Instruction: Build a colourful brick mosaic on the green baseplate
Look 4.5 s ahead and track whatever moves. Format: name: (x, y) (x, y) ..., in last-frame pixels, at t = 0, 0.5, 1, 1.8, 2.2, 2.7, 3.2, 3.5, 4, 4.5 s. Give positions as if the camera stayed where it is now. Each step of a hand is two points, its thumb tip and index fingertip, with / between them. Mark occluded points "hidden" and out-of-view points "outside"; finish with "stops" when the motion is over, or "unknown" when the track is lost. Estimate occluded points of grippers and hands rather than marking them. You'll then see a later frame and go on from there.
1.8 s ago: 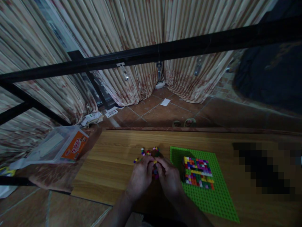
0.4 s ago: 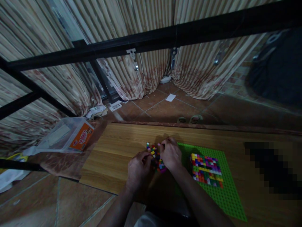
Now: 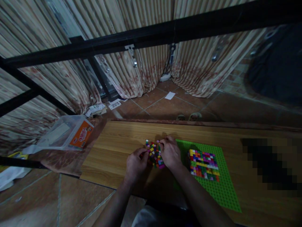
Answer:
left hand: (147, 153)/(149, 152) (149, 154)/(151, 152) (152, 154)/(154, 150) (154, 155)/(157, 154) (148, 155)/(152, 151) (144, 153)/(147, 150) (141, 154)/(145, 149) (137, 153)/(140, 144) (142, 153)/(146, 146) (150, 154)/(154, 153)
right hand: (161, 144)/(159, 145) (163, 149)/(160, 150) (161, 150)/(157, 153) (159, 154)/(154, 150) (157, 146)/(152, 147) (157, 148)/(152, 148) (161, 150)/(155, 148) (161, 148)/(157, 148) (158, 148)/(155, 150) (155, 152)/(150, 153)

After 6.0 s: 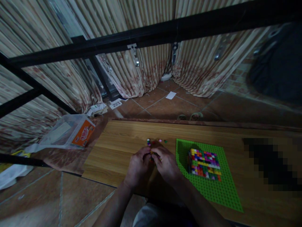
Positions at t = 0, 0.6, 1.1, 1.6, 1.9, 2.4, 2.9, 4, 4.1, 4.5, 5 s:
left hand: (149, 155)/(155, 151) (148, 152)/(151, 151) (143, 152)/(147, 149) (143, 157)/(149, 151) (143, 157)/(148, 152) (153, 162)/(159, 158) (156, 166)/(160, 157) (151, 165)/(153, 157) (154, 164)/(156, 156) (157, 164)/(161, 163) (156, 160)/(157, 158)
right hand: (153, 155)/(149, 153) (161, 151)/(157, 152) (171, 158)/(165, 154) (171, 158)/(164, 151) (170, 158)/(162, 151) (169, 164)/(164, 154) (171, 159)/(163, 152) (164, 160)/(162, 162) (163, 160)/(161, 162) (163, 161)/(159, 165) (166, 165)/(161, 166)

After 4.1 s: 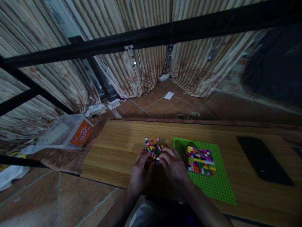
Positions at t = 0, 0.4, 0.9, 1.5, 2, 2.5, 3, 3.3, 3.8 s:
small pale pink brick: (158, 159) (156, 159) (155, 155) (178, 160) (204, 166) (208, 164) hidden hidden hidden
left hand: (152, 162)/(154, 154) (155, 162)/(159, 161) (154, 158)/(155, 156) (178, 162)/(180, 161) (201, 165)/(207, 167) (207, 165)/(210, 166) (203, 165)/(209, 162) (203, 165)/(208, 160) (202, 165)/(209, 159)
right hand: (161, 158)/(159, 160) (160, 159)/(157, 163) (163, 162)/(158, 163) (241, 194)/(232, 188) (241, 187)/(231, 182) (231, 180)/(223, 176) (225, 166)/(221, 160) (211, 161)/(211, 155) (210, 159)/(209, 153)

